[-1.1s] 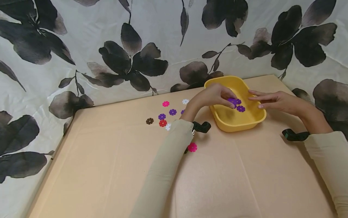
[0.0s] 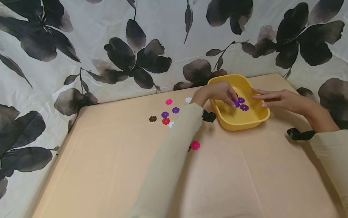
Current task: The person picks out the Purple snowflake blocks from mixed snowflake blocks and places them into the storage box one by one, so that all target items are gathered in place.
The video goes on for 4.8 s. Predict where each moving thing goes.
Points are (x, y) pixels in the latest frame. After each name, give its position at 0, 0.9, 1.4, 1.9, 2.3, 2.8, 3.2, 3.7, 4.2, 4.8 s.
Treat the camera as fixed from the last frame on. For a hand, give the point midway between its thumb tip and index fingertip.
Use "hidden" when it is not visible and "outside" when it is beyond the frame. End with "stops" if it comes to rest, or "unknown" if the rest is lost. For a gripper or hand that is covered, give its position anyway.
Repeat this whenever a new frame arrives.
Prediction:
left hand: (237, 104) (240, 102) (233, 100) (196, 99) (170, 104) (163, 112) stops

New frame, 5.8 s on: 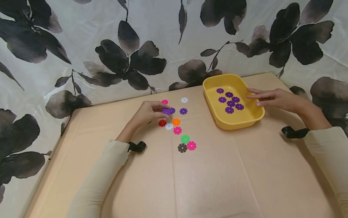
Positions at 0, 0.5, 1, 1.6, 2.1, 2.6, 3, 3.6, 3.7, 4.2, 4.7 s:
purple snowflake block: (167, 111) (171, 113) (174, 114) (180, 113) (186, 113) (194, 112) (200, 111) (203, 110) (203, 110) (206, 110) (209, 109)
left hand: (168, 112) (172, 113) (175, 114) (181, 114) (188, 114) (196, 113) (202, 113) (205, 112) (206, 112) (209, 111) (211, 111)

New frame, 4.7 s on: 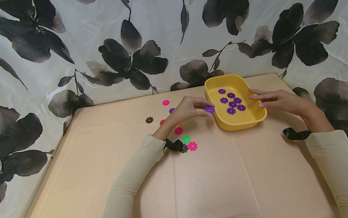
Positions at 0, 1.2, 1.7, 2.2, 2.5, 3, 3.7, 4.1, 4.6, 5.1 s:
purple snowflake block: (210, 110) (220, 105) (225, 99) (229, 95) (231, 94) (239, 92) (243, 97) (243, 103) (245, 106) (246, 107)
left hand: (212, 111) (224, 106) (228, 101) (233, 96) (234, 94) (243, 93) (247, 98) (246, 104) (248, 108) (249, 108)

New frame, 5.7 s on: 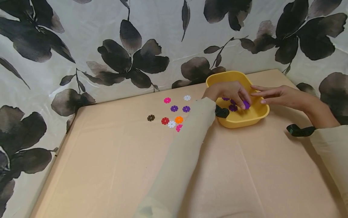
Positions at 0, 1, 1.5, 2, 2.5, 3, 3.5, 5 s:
purple snowflake block: (174, 108) (174, 108) (174, 108) (174, 108) (174, 109) (177, 107) (181, 106) (195, 103)
left hand: (249, 106) (210, 93) (178, 103) (173, 108) (174, 110) (177, 108) (180, 107) (196, 103)

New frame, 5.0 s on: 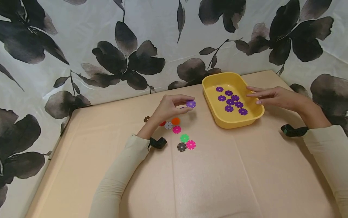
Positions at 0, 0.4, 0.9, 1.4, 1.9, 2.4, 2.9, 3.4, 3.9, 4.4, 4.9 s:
purple snowflake block: (191, 104) (195, 104) (199, 104) (201, 103) (206, 101) (207, 99) (215, 91) (213, 91) (215, 91) (215, 88) (214, 88)
left hand: (192, 104) (195, 105) (200, 104) (203, 103) (207, 101) (209, 99) (216, 92) (215, 91) (217, 92) (217, 88) (216, 88)

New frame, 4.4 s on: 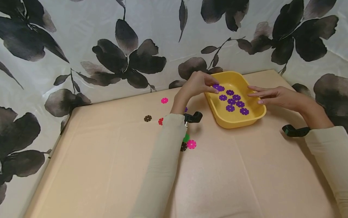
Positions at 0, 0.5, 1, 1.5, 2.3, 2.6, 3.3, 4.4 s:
left hand: (218, 88) (218, 88) (219, 85) (220, 85) (221, 86) (221, 85) (186, 99) (184, 111)

